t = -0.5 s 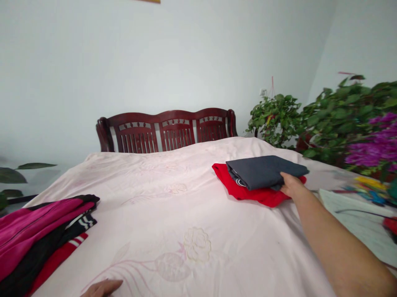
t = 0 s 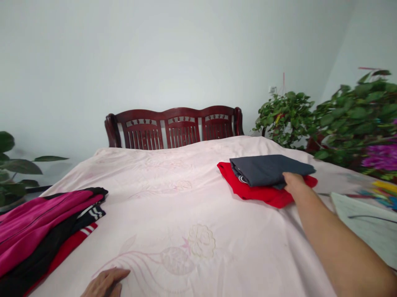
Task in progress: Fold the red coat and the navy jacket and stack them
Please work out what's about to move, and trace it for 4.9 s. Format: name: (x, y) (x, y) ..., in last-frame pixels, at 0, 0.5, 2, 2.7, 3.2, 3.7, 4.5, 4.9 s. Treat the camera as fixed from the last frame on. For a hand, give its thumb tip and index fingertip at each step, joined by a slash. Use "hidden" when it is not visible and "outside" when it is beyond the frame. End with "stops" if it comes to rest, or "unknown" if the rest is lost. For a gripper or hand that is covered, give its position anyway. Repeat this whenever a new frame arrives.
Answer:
pink and black jacket: (40, 227) (40, 227) outside (120, 269) (119, 266) (172, 258) (166, 250) (163, 277)

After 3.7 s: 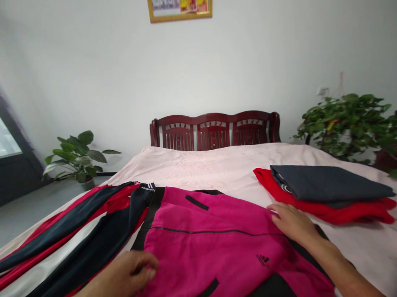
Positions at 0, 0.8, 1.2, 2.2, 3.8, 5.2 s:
pink and black jacket: (223, 243) (210, 239) (219, 255) (208, 235) (212, 250) hidden
left hand: (155, 257)/(157, 262) (162, 200)/(160, 198) (146, 241)/(154, 229) (159, 189)/(156, 186) (111, 238)/(112, 240) unknown
right hand: (276, 214)/(269, 209) (229, 199)/(229, 200) (239, 223)/(230, 219) (240, 165)/(237, 160) outside unknown

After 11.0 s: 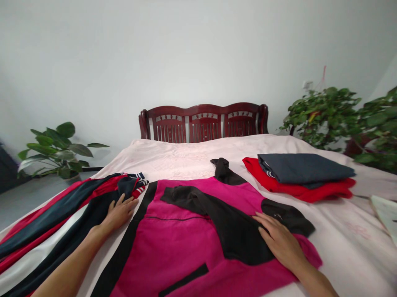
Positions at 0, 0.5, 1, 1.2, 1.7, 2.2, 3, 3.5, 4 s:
pink and black jacket: (205, 238) (204, 240) (205, 234) (206, 221) (209, 216) (207, 221) stops
left hand: (131, 208)/(138, 200) (88, 293)/(114, 277) (114, 256)/(120, 253) (126, 225)/(128, 226) (139, 221)/(135, 220) (137, 233)/(133, 226) (164, 200)/(167, 199) (165, 188)/(167, 186) (142, 222)/(153, 214)
right hand: (260, 226)/(252, 217) (255, 225)/(252, 220) (256, 218)/(252, 213) (259, 196)/(258, 192) (255, 202)/(257, 203) (260, 207)/(262, 207) (262, 204)/(258, 201) (270, 213)/(265, 210) (277, 242)/(260, 229)

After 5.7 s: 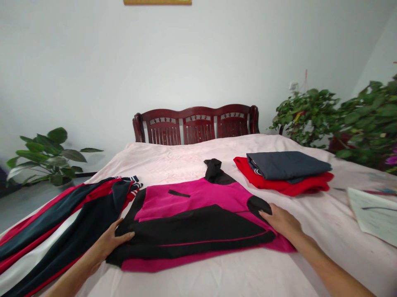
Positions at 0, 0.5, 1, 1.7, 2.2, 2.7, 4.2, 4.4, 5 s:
pink and black jacket: (198, 223) (197, 240) (196, 234) (194, 234) (198, 239) (198, 238) (199, 240) (199, 241) (198, 244)
left hand: (134, 229)/(124, 218) (101, 257)/(100, 242) (143, 206)/(145, 195) (134, 217)/(137, 220) (174, 225)/(179, 216) (207, 239)/(209, 223) (127, 186)/(129, 191) (140, 197)/(145, 195) (126, 230)/(137, 229)
right hand: (262, 210)/(268, 207) (279, 226)/(274, 217) (229, 188)/(233, 185) (237, 188)/(233, 187) (235, 187)/(237, 187) (215, 183)/(220, 182) (223, 190)/(225, 195) (226, 191)/(224, 192) (228, 239)/(213, 236)

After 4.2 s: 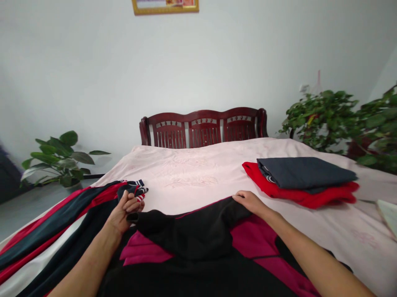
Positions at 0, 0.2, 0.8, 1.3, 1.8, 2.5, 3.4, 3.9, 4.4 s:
pink and black jacket: (208, 254) (208, 255) (207, 260) (206, 259) (201, 242) (200, 239) (198, 235) (200, 238) (201, 241)
left hand: (133, 191)/(134, 197) (146, 204)/(151, 202) (130, 240)/(142, 239) (131, 234)/(128, 236) (131, 223)/(131, 221) (142, 220)/(143, 221) (146, 196)/(146, 198) (155, 213)/(157, 205) (146, 217)/(149, 213)
right hand: (233, 198)/(235, 204) (236, 199)/(234, 200) (242, 256)/(224, 252) (263, 222)/(269, 222) (252, 189)/(255, 189) (214, 222)/(210, 209) (173, 223)/(172, 222) (198, 203)/(199, 191) (236, 202)/(235, 207)

